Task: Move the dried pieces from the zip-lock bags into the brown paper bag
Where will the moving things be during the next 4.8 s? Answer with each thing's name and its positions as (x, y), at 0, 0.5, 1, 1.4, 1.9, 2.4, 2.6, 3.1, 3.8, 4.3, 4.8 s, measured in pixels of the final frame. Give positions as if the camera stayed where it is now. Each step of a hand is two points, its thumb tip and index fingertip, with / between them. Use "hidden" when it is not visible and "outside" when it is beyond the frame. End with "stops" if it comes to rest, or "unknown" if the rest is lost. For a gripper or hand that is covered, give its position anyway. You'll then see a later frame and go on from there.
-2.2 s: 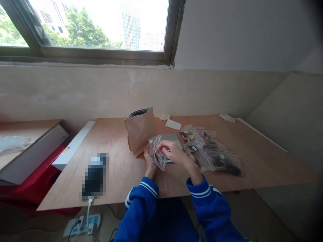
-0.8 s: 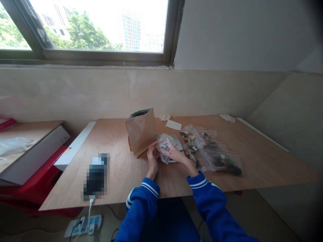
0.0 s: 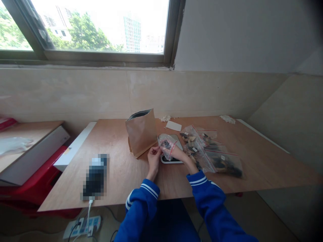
clear zip-lock bag with red seal: (167, 146) (166, 143) (164, 143) (160, 142) (159, 141) (158, 141) (158, 141) (157, 141) (158, 141) (167, 146) (168, 155)
bunch of dark dried pieces: hidden (171, 142) (174, 140) (177, 131) (143, 100) (140, 108) (140, 108) (144, 111) hidden hidden hidden
left hand: (162, 149)/(160, 150) (158, 147)/(158, 149) (157, 148)/(155, 148) (154, 148)/(153, 148) (154, 148)/(153, 148) (154, 147)/(154, 147) (154, 147)/(153, 148) (154, 147)/(153, 148) (155, 148)/(153, 148) (158, 149)/(156, 150) (156, 167)/(155, 163)
right hand: (160, 147)/(160, 144) (165, 143)/(166, 141) (168, 140)/(170, 138) (175, 130)/(176, 129) (141, 100)/(142, 97) (139, 109)/(138, 108) (139, 109)/(138, 107) (142, 113)/(141, 109) (141, 112)/(140, 111) (175, 134)/(177, 133) (174, 146)/(172, 147)

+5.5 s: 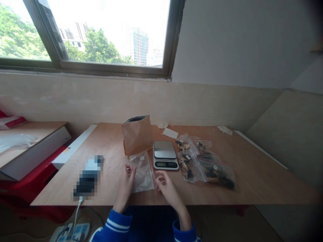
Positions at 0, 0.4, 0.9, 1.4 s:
clear zip-lock bag with red seal: (141, 172) (137, 176) (134, 176) (132, 178)
zip-lock bag of tan and dark dried slices: (191, 167) (192, 169) (198, 167) (148, 178)
left hand: (136, 167)/(132, 170) (143, 171)/(144, 161) (149, 170)/(150, 162) (151, 168)/(150, 177)
right hand: (156, 177)/(157, 173) (200, 172)/(207, 170) (205, 173)/(204, 173) (156, 176)/(152, 181)

